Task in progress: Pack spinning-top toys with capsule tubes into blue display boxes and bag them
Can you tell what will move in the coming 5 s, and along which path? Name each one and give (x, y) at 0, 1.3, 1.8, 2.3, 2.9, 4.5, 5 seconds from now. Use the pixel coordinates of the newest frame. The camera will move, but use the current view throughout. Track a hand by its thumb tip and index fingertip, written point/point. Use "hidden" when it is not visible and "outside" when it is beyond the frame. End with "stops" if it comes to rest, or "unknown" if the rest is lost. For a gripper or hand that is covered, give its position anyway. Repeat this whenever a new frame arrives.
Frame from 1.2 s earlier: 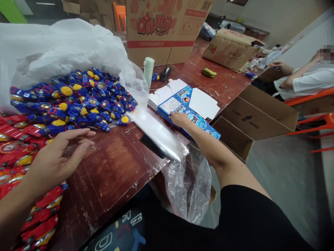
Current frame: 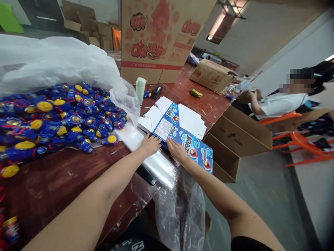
blue cardboard display box: (178, 132) (184, 132) (177, 119) (176, 110) (175, 116) outside outside
right hand: (171, 147)/(167, 142) (161, 141)/(163, 131) (187, 138)/(181, 131) (191, 111)/(190, 109) (180, 112)/(180, 111) (169, 62)/(169, 45) (204, 86)/(185, 74)

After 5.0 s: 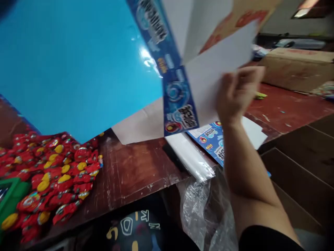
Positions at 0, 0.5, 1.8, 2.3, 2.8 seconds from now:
blue cardboard display box: (125, 70) (149, 154) (159, 139) (164, 135) (158, 141)
right hand: (234, 71)/(224, 66) (156, 159)/(161, 156) (184, 127)/(178, 118) (182, 131)/(189, 116) (167, 138)/(175, 130)

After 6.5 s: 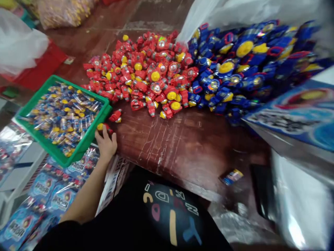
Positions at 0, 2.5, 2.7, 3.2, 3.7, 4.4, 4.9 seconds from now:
blue cardboard display box: hidden (294, 158) (258, 135) (291, 132) (272, 122) (247, 110) (232, 115)
red spinning-top toy: (105, 130) (120, 114) stops
left hand: (116, 133)/(103, 126) (208, 213)/(206, 155) (189, 175)/(186, 139) (227, 164)/(233, 107) unknown

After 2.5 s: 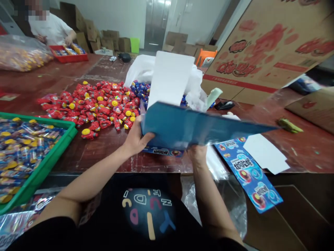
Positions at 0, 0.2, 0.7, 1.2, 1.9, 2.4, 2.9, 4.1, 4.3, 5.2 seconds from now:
blue cardboard display box: (177, 119) (171, 119) (178, 114) (176, 115) (168, 114) (164, 117) (162, 123) (160, 116) stops
red spinning-top toy: hidden hidden hidden hidden hidden hidden hidden (121, 130) (127, 131) (145, 120)
capsule tube with yellow cap: hidden hidden hidden hidden hidden hidden hidden (108, 137) (113, 137) (132, 126)
left hand: (153, 136)/(149, 121) (149, 142)/(144, 129) (159, 125)/(152, 104) unknown
right hand: (192, 143)/(182, 132) (180, 145)/(175, 143) (184, 144)/(179, 143) (186, 138)/(179, 143) (178, 136)/(181, 131) (157, 127)/(157, 120) (148, 124)/(152, 119) (120, 135)/(118, 128) (124, 139)/(123, 133) (147, 122)/(146, 119)

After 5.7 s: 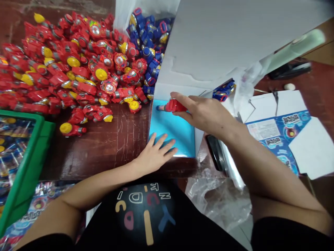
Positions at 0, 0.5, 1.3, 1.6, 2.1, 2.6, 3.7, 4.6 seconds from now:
blue cardboard display box: (180, 105) (174, 110) (174, 110) (174, 110) (174, 110) (174, 110) (181, 108) (179, 111)
red spinning-top toy: (176, 106) (162, 100) stops
red spinning-top toy: (72, 130) (72, 130) (109, 143) (123, 140) (135, 143) (141, 153) (176, 126) (163, 117)
capsule tube with yellow cap: hidden hidden (14, 143) (101, 148) (112, 154) (114, 162) (158, 127) hidden
left hand: (166, 156)/(176, 150) (111, 148)/(119, 137) (26, 150)/(15, 143) (101, 154)/(111, 141) (117, 158)/(119, 146) (121, 165)/(125, 154) (163, 155)/(153, 130) (14, 137)/(10, 135)
right hand: (173, 113)/(171, 93) (145, 114)/(147, 77) (94, 156)/(93, 140) (108, 143)/(112, 133) (120, 146)/(130, 140) (134, 159)/(134, 138) (175, 134)/(172, 117) (94, 147)/(81, 123)

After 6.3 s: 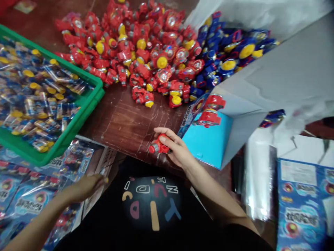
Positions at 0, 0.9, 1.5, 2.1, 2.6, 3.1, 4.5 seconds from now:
blue cardboard display box: (222, 119) (222, 119) (222, 119) (227, 114) (226, 117) (220, 120) (231, 109)
red spinning-top toy: (214, 103) (214, 103) (214, 103) (214, 103) (214, 103) (220, 100) (301, 127)
red spinning-top toy: (160, 146) (212, 150) (244, 155) (216, 134) (204, 133) stops
capsule tube with yellow cap: (103, 181) (178, 142) (217, 141) (198, 132) hidden hidden hidden
left hand: (110, 171)/(110, 169) (182, 148)/(184, 143) (194, 161)/(195, 121) (188, 150)/(189, 124) (187, 152)/(189, 127) (187, 152)/(187, 129) (209, 99)/(204, 101)
right hand: (159, 137)/(156, 131) (204, 169)/(217, 132) (228, 156)/(240, 131) (209, 140)/(214, 121) (215, 128)/(222, 110) (227, 106)/(227, 94) (303, 136)/(306, 125)

